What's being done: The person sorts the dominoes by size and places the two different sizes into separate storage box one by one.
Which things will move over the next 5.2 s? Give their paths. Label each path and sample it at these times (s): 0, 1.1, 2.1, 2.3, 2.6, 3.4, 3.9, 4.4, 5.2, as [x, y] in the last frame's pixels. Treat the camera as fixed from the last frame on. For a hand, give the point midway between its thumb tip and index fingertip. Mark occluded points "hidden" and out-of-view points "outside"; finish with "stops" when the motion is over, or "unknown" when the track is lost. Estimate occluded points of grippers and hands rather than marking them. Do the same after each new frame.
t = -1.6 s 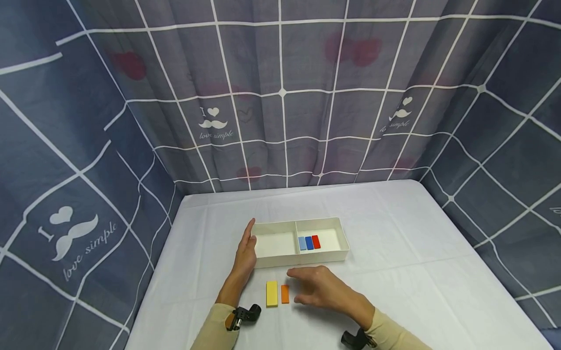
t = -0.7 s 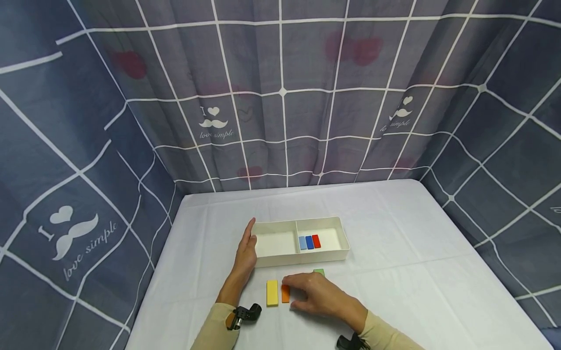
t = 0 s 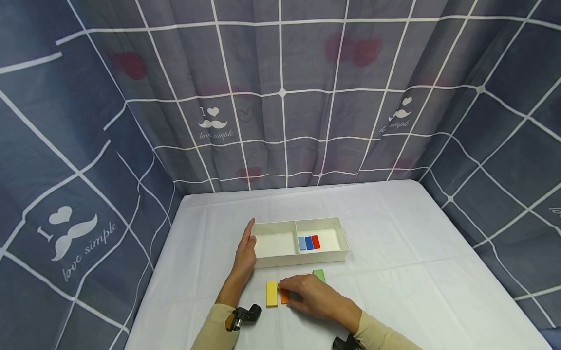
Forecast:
small orange domino: [284, 295] [293, 276] [314, 239] [318, 236] [322, 234] [325, 238] stops
right hand: [279, 300] [291, 278] [313, 242] [316, 238] [320, 236] [322, 242] [322, 244] [319, 239] [335, 212]

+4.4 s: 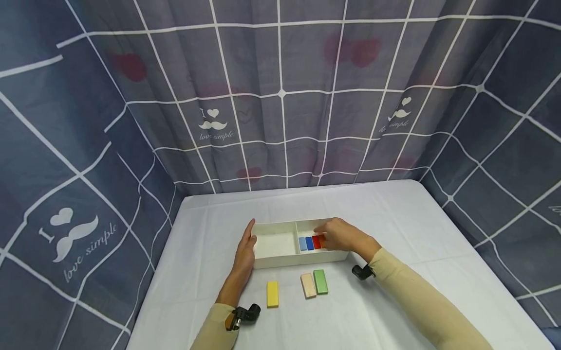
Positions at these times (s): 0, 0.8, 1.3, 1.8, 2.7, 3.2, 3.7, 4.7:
large yellow domino: [273, 295] [273, 295] [273, 295] [273, 295] [273, 295] [272, 294] [272, 285] [274, 247]
left hand: [250, 228] [251, 239] [264, 272] [268, 287] [268, 297] [269, 297] [267, 288] [270, 249]
right hand: [319, 240] [334, 212] [339, 219] [339, 223] stops

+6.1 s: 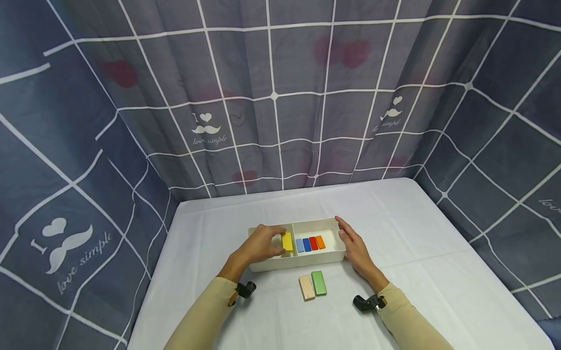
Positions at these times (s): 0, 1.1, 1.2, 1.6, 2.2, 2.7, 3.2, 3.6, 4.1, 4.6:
left hand: [285, 244] [286, 249] [286, 248] [289, 245] [296, 250] [300, 265] [305, 280] [303, 286] [304, 288] [307, 290]

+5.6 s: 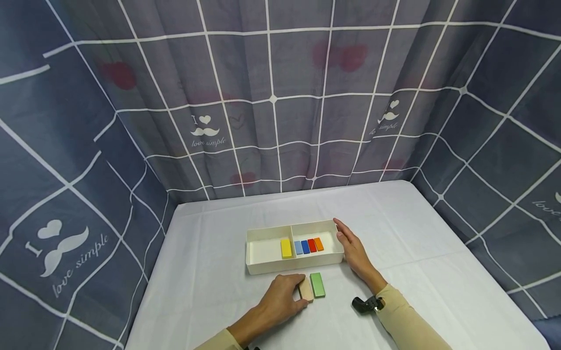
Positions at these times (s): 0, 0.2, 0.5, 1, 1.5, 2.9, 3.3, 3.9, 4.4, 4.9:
large beige domino: [306, 290] [306, 289] [306, 283] [300, 267] [284, 243] [275, 245] stops
left hand: [306, 294] [306, 293] [305, 287] [299, 269] [283, 246] [273, 248] [274, 252] [274, 253] [273, 255] [278, 248]

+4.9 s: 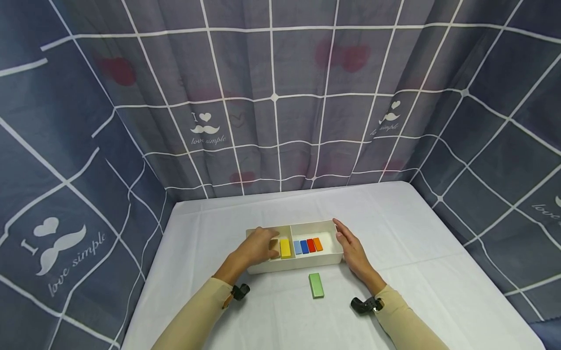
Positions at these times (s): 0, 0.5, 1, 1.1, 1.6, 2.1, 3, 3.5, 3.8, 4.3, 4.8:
large green domino: [316, 286] [316, 286] [316, 286] [316, 286] [316, 286] [316, 286] [316, 286] [317, 286] [317, 286] [318, 278] [314, 270]
left hand: [278, 247] [287, 244] [299, 254] [301, 257] [312, 272] [317, 285] [317, 291] [317, 291] [317, 290] [317, 283] [312, 272]

